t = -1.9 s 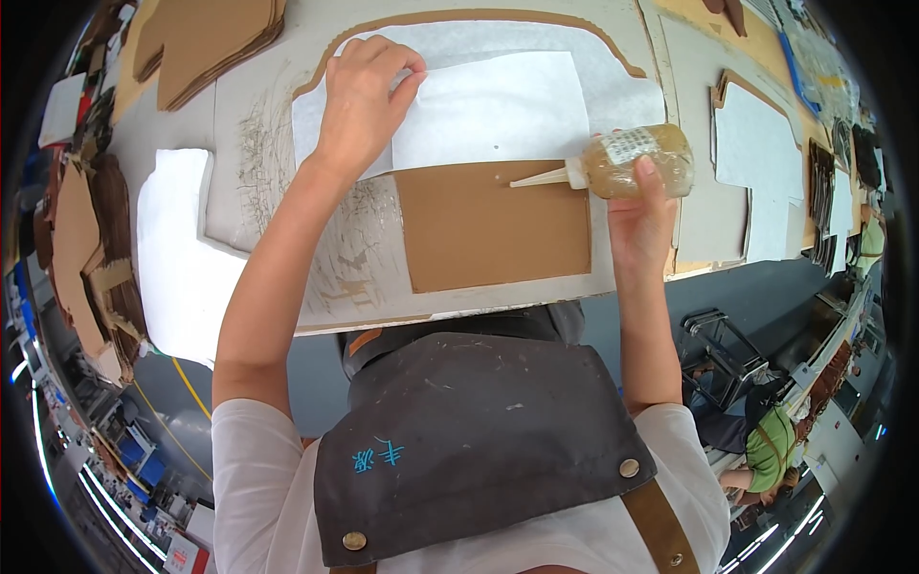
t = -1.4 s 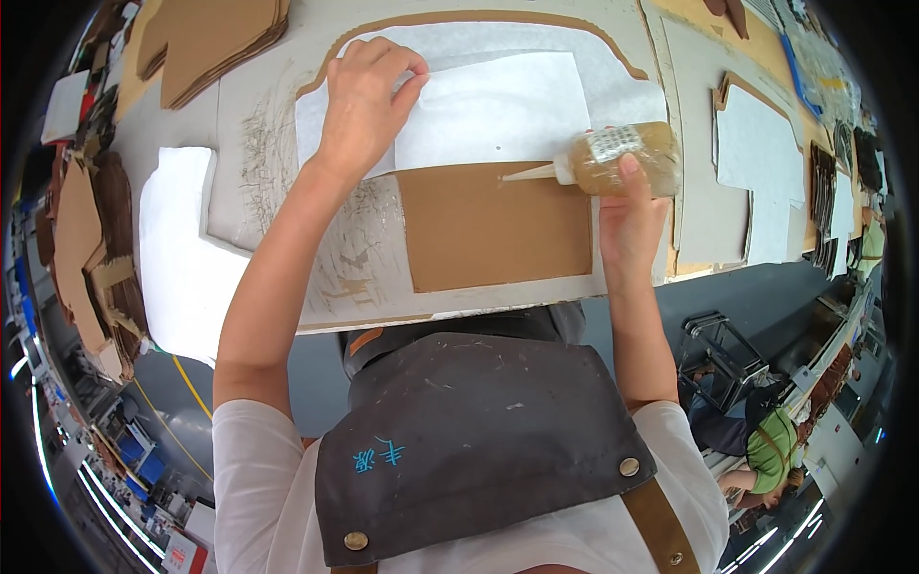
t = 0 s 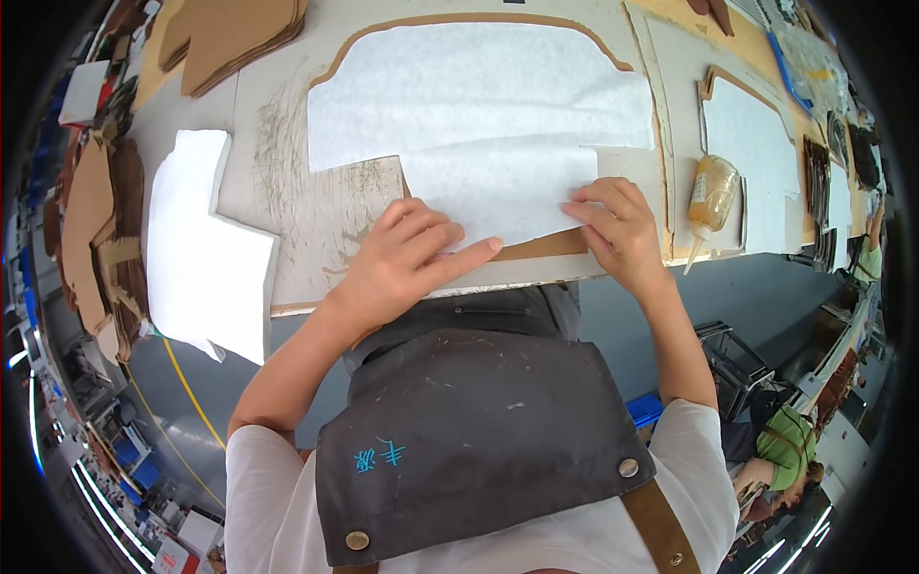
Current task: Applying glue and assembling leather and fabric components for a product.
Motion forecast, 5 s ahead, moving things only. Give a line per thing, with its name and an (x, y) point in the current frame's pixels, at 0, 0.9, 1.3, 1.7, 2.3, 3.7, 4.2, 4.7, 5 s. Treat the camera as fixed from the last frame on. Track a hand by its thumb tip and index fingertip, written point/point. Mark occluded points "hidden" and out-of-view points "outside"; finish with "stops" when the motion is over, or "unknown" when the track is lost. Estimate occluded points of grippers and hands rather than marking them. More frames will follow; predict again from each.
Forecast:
white T-shaped fabric lining sheet: (488, 118) (487, 124) (487, 123) (485, 128) (480, 129) (489, 138) (494, 129) stops
left hand: (448, 259)/(473, 246) (421, 276)/(438, 262) (416, 282)/(432, 266) (406, 236)/(415, 201) (424, 230)/(427, 166) (474, 50)/(476, 36) (523, 53)/(524, 41) (546, 48)/(537, 30) (548, 48)/(536, 41)
right hand: (587, 226)/(573, 209) (564, 258)/(561, 239) (563, 263)/(561, 246) (565, 214)/(555, 186) (513, 197)/(501, 151) (581, 63)/(579, 49) (581, 55)/(586, 45) (591, 53)/(593, 44) (643, 93)/(644, 84)

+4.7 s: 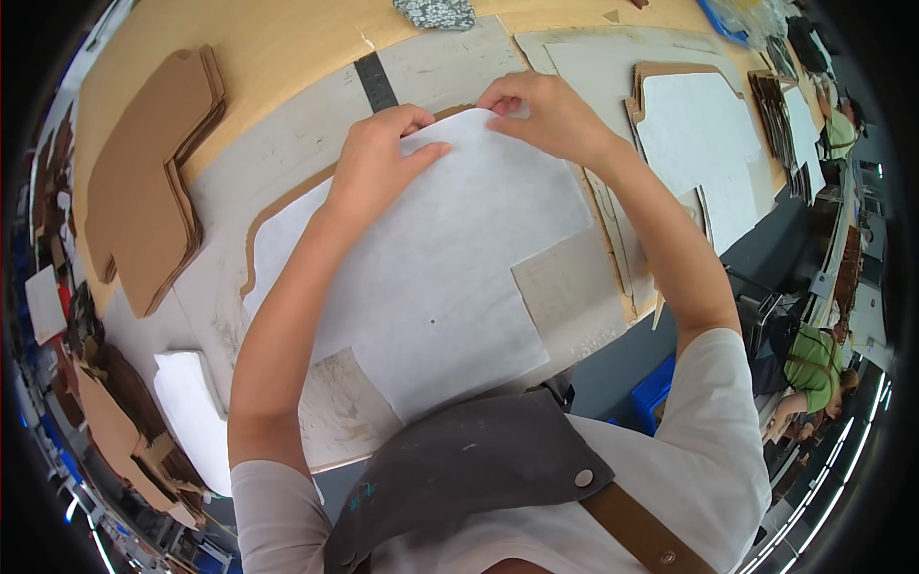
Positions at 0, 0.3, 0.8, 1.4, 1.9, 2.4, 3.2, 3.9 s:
white T-shaped fabric lining sheet: (424, 263) (426, 259) (425, 260) (419, 267) (413, 269) (415, 262) (414, 261) (398, 266)
left hand: (443, 146)/(427, 122) (446, 139)/(431, 133) (437, 133)/(425, 128) (432, 154)/(416, 126) (280, 251)/(268, 238) (272, 235)/(265, 233) (325, 273)/(283, 229) (263, 288)/(258, 284)
right hand: (496, 120)/(495, 106) (567, 142)/(566, 128) (547, 205)/(548, 166) (479, 133)/(479, 121) (503, 142)/(503, 134) (485, 121)/(488, 117) (478, 168)/(458, 115) (404, 209)/(377, 188)

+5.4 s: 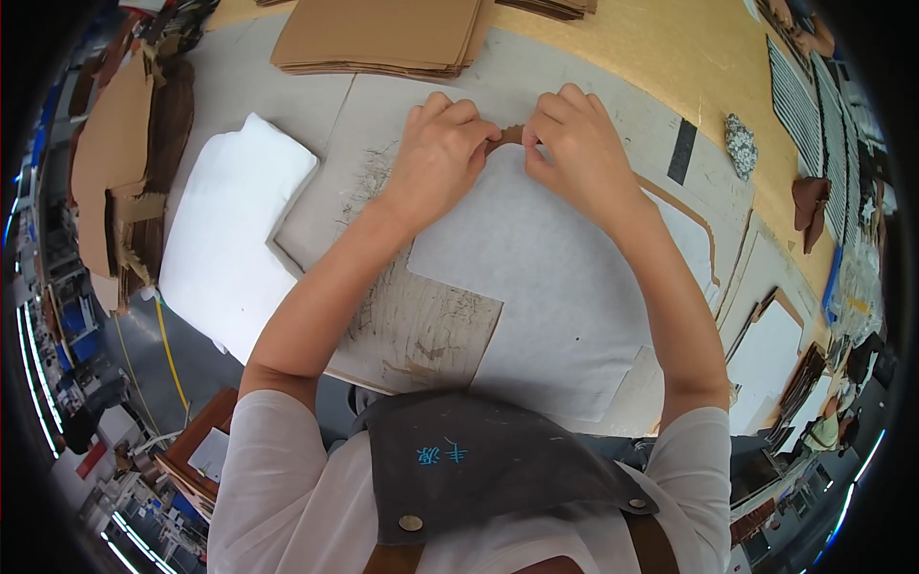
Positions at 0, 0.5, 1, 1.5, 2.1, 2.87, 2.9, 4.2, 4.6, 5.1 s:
white T-shaped fabric lining sheet: (569, 270) (571, 272) (569, 272) (567, 272) (566, 270) (569, 270) (569, 270) (589, 279) (597, 283) (588, 278)
left hand: (480, 146)/(495, 136) (465, 144)/(484, 137) (439, 183)/(432, 173) (430, 172)/(421, 161) (427, 170)/(426, 162) (503, 247)/(515, 169) (502, 246)/(514, 168) (690, 277)/(696, 274) (691, 242)/(698, 238) (674, 210)/(675, 203)
right hand: (540, 149)/(538, 146) (559, 202)/(560, 197) (552, 155)/(556, 155) (541, 141)/(545, 141) (535, 137)/(536, 135) (589, 231)/(606, 179) (588, 232)/(606, 180) (702, 296)/(707, 292) (698, 288)/(706, 284) (695, 278)/(700, 277)

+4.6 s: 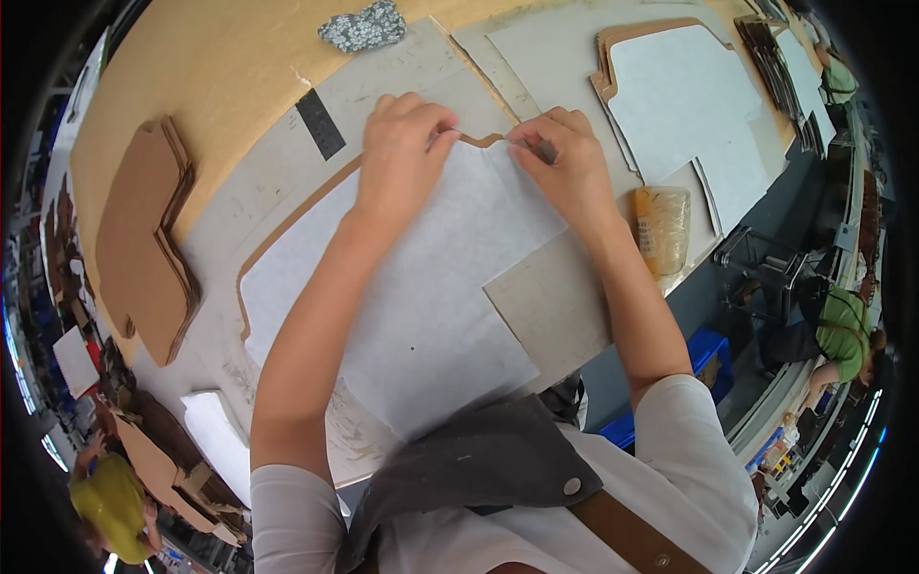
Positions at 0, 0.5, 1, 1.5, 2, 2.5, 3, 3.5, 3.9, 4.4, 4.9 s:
left hand: (450, 137)/(450, 126) (407, 139)/(402, 133) (412, 137)/(406, 132) (414, 136)/(413, 137) (418, 177)/(416, 161) (436, 143)/(422, 142) (390, 125)/(384, 109) (409, 241)/(390, 173) (411, 221)/(381, 159) (337, 248)/(298, 201) (289, 321)/(244, 297)
right hand: (518, 150)/(519, 139) (505, 147)/(506, 141) (505, 138)/(501, 132) (444, 121)/(450, 117) (458, 113)/(459, 109) (510, 164)/(508, 156) (514, 165)/(506, 152) (439, 207)/(427, 152) (426, 200)/(414, 144) (430, 174)/(421, 117) (478, 178)/(460, 120)

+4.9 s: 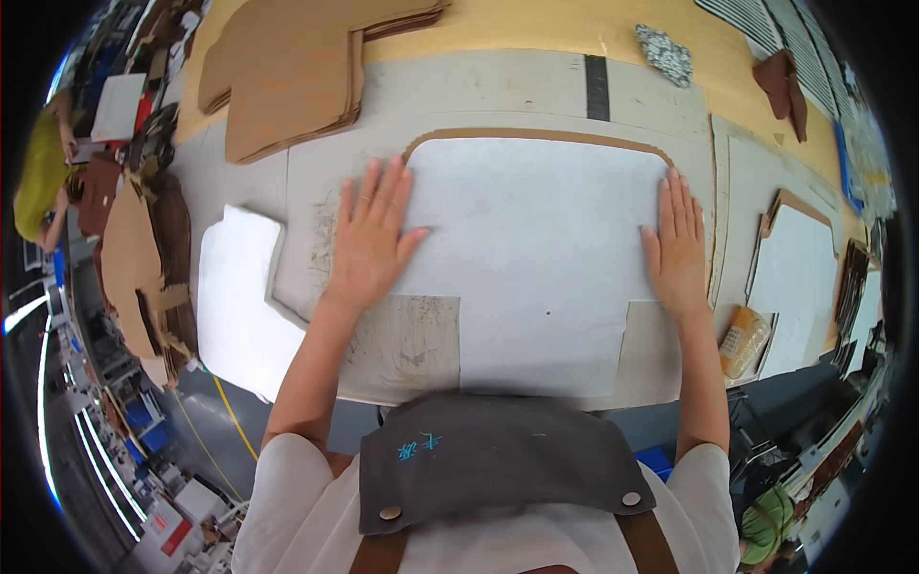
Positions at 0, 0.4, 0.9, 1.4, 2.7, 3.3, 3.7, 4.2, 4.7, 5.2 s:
left hand: (410, 211)/(384, 158) (410, 239)/(398, 188) (400, 233)/(399, 193) (544, 219)/(570, 184) (643, 241)/(669, 210) (631, 218)/(657, 182) (630, 216)/(657, 180) (625, 210)/(650, 171) (599, 186)/(613, 140) (511, 189)/(519, 140)
right hand: (656, 221)/(678, 174) (669, 231)/(684, 190) (649, 257)/(670, 218) (680, 264)/(692, 219) (692, 259)/(706, 220) (688, 251)/(691, 222) (647, 253)/(665, 220) (641, 253)/(664, 216) (630, 230)/(656, 193) (636, 232)/(661, 196)

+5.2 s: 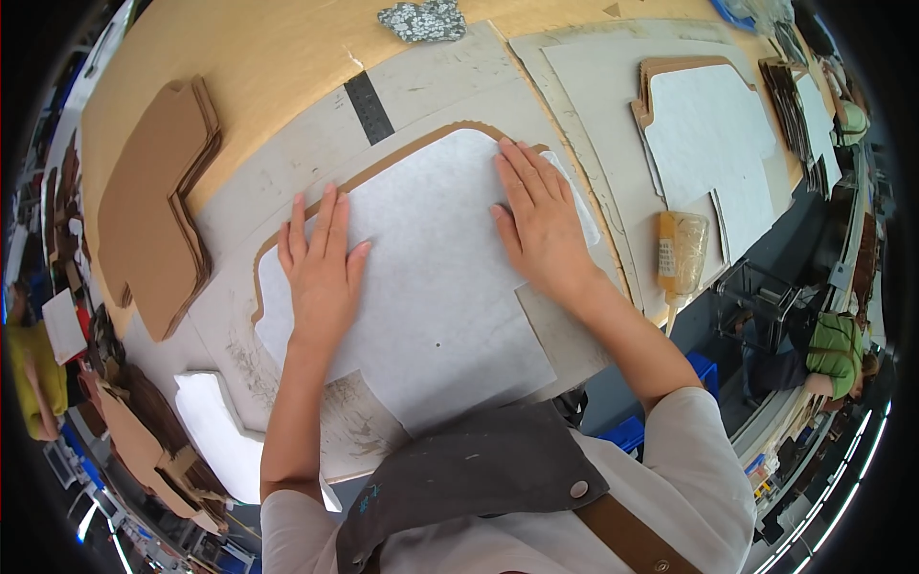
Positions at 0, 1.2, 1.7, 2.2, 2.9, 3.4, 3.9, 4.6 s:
left hand: (361, 244)/(342, 198) (294, 296)/(257, 263) (294, 325)/(264, 294) (286, 311)/(248, 285) (297, 316)/(272, 293) (306, 282)/(292, 248) (399, 224)/(395, 180) (451, 179)/(449, 142)
right hand: (498, 209)/(503, 158) (522, 166)/(523, 121) (524, 142)/(510, 112) (516, 122)/(510, 102) (523, 129)/(514, 105) (517, 139)/(510, 116) (484, 134)/(477, 111) (490, 130)/(491, 121)

